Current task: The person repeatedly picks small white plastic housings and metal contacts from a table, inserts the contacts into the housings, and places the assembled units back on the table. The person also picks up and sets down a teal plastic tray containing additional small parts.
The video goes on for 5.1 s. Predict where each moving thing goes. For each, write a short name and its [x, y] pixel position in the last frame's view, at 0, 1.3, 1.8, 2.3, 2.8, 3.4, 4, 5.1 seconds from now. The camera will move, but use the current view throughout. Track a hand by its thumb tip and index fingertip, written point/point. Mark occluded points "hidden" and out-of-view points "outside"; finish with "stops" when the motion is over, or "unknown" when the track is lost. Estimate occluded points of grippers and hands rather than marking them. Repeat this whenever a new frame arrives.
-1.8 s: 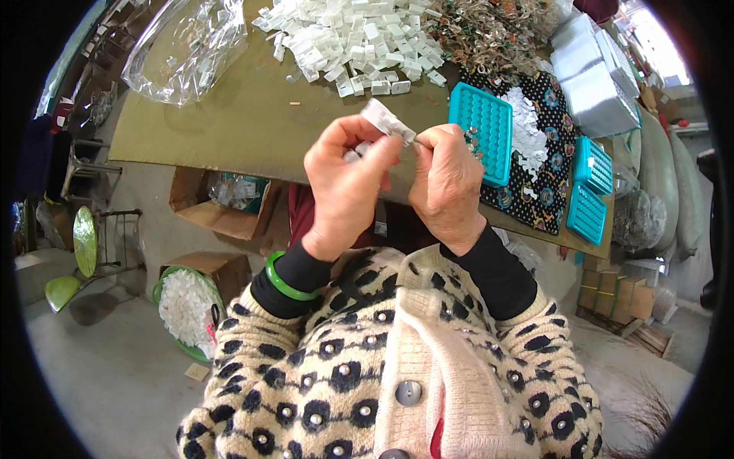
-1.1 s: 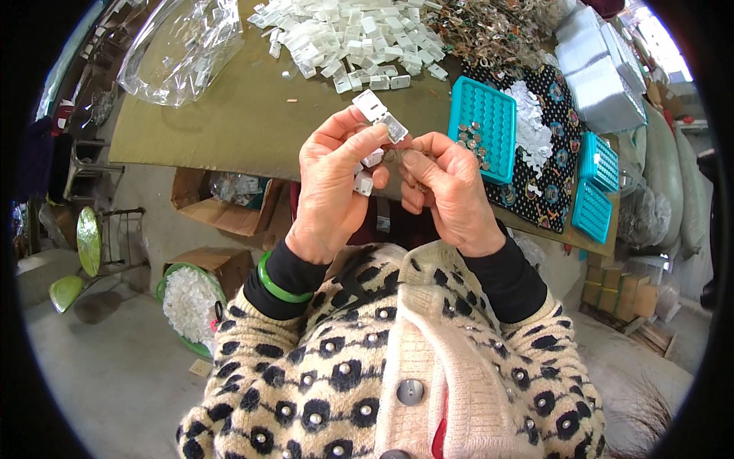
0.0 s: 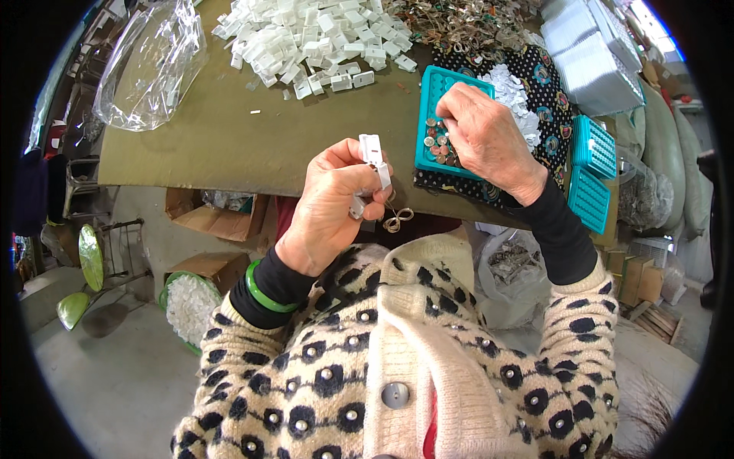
white hinged plastic housing with LED wire: [375, 161] [390, 135] [389, 138] [392, 134] [388, 140] [405, 130] [390, 136] [400, 142]
bunch of assembled white LED units: [358, 205] [352, 168] [352, 168] [353, 169] [363, 192] [370, 192] [358, 202] [362, 201]
silver button cell battery: hidden [389, 148] [386, 146] [389, 148] [397, 144] [405, 141] [388, 150] [395, 150]
silver button cell battery: hidden hidden hidden hidden [449, 136] [423, 140] [389, 154] [395, 158]
left hand: [378, 177]/[376, 159] [394, 165]/[391, 138] [390, 166]/[388, 140] [393, 159]/[388, 141] [383, 146]/[386, 147] [389, 147]/[399, 126] [376, 151]/[387, 141] [376, 147]/[390, 139]
right hand: [450, 124]/[448, 116] [406, 161]/[404, 149] [408, 148]/[402, 141] [407, 150]/[399, 145] [460, 139]/[452, 127] [431, 145]/[434, 137] [399, 154]/[400, 147] [410, 128]/[409, 113]

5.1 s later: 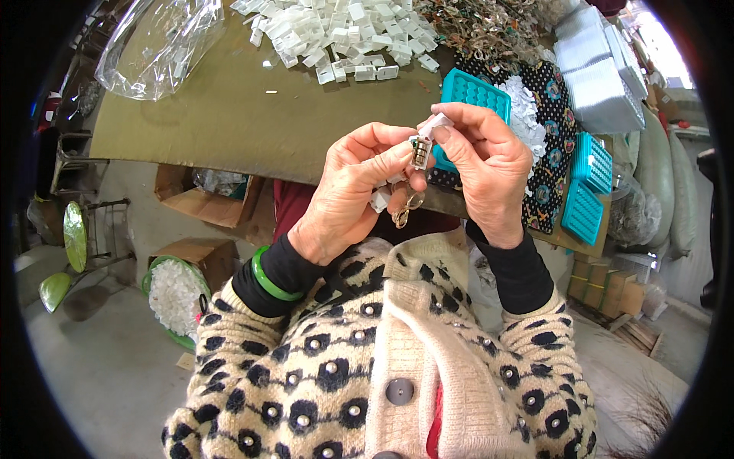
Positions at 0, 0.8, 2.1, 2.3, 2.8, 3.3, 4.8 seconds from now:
white hinged plastic housing with LED wire: [425, 140] [431, 169] [420, 167] [422, 171] [439, 177] [442, 179] [155, 19]
bunch of assembled white LED units: [382, 195] [407, 211] [383, 204] [385, 205] [400, 215] [407, 212] [154, 25]
small white insulating tab: hidden hidden [530, 183] [536, 183] [474, 177] [446, 171] hidden
left hand: [403, 142]/[415, 136] [414, 149]/[414, 167] [406, 164]/[417, 146] [409, 166]/[421, 152] [426, 162]/[439, 156] [435, 168]/[442, 165] outside
right hand: [438, 128]/[437, 113] [417, 168]/[433, 148] [533, 190]/[539, 191] [540, 185]/[541, 180] [483, 178]/[482, 170] [455, 181]/[459, 174] [462, 172]/[466, 171]

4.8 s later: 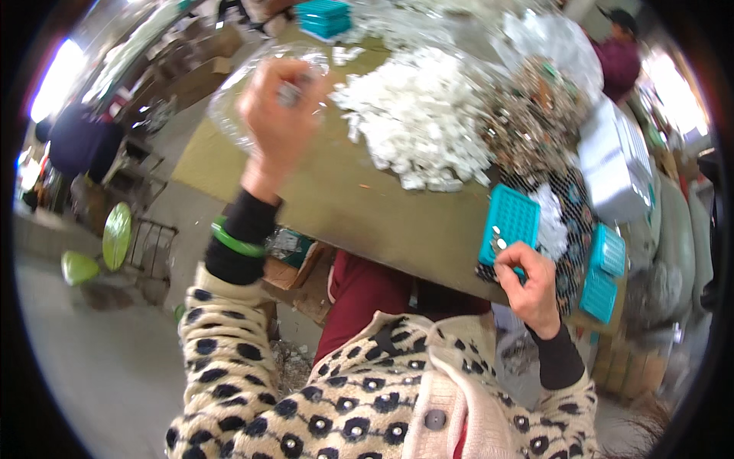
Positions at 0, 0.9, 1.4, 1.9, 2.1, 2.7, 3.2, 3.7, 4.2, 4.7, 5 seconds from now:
small circuit board with LED wire: hidden hidden [515, 142] [511, 159] [460, 185] [448, 209] [448, 227] [464, 242] [473, 240] [477, 243] [481, 239]
white hinged plastic housing: [445, 184] [445, 184] [445, 184] [445, 184] [445, 184] [445, 184] [445, 184] [445, 184] [445, 184] [449, 196] [466, 207]
left hand: [314, 81]/[303, 74] [419, 197]/[420, 190] [445, 214]/[446, 206] [460, 177]/[455, 160] [446, 177]/[450, 165] [442, 214]/[445, 198] [433, 222]/[437, 224] [451, 229]/[456, 239] [452, 205]/[450, 201] [438, 200]/[440, 191] [456, 208]/[459, 199]
right hand: [500, 266]/[504, 264] [500, 160]/[499, 157] [518, 131]/[514, 134] [526, 143]/[516, 145] [508, 178]/[499, 179] [457, 218]/[457, 206] [456, 236]/[458, 231] [474, 244]/[475, 246] [478, 250]/[485, 244] [484, 251]/[485, 244] [488, 247]/[489, 243]

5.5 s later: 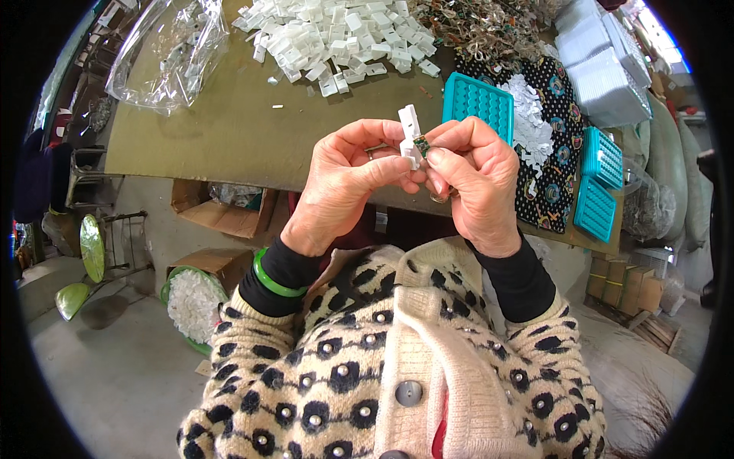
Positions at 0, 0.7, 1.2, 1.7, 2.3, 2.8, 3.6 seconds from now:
small circuit board with LED wire: [422, 146] [387, 153] [398, 145] [394, 136] [412, 159] [396, 177] [402, 162]
white hinged plastic housing: [409, 137] [370, 133] [391, 142] [381, 128] [411, 144] [394, 162] [405, 151]
left hand: [402, 160]/[404, 130] [379, 160]/[367, 139] [391, 151]/[382, 139] [377, 135]/[383, 117] [406, 169]/[404, 152] [392, 180]/[395, 161] [404, 170]/[403, 152]
right hand: [432, 151]/[437, 147] [401, 164]/[401, 158] [406, 153]/[411, 148] [405, 151]/[410, 158] [414, 163]/[407, 154] [466, 128]/[465, 122] [465, 128]/[466, 125]

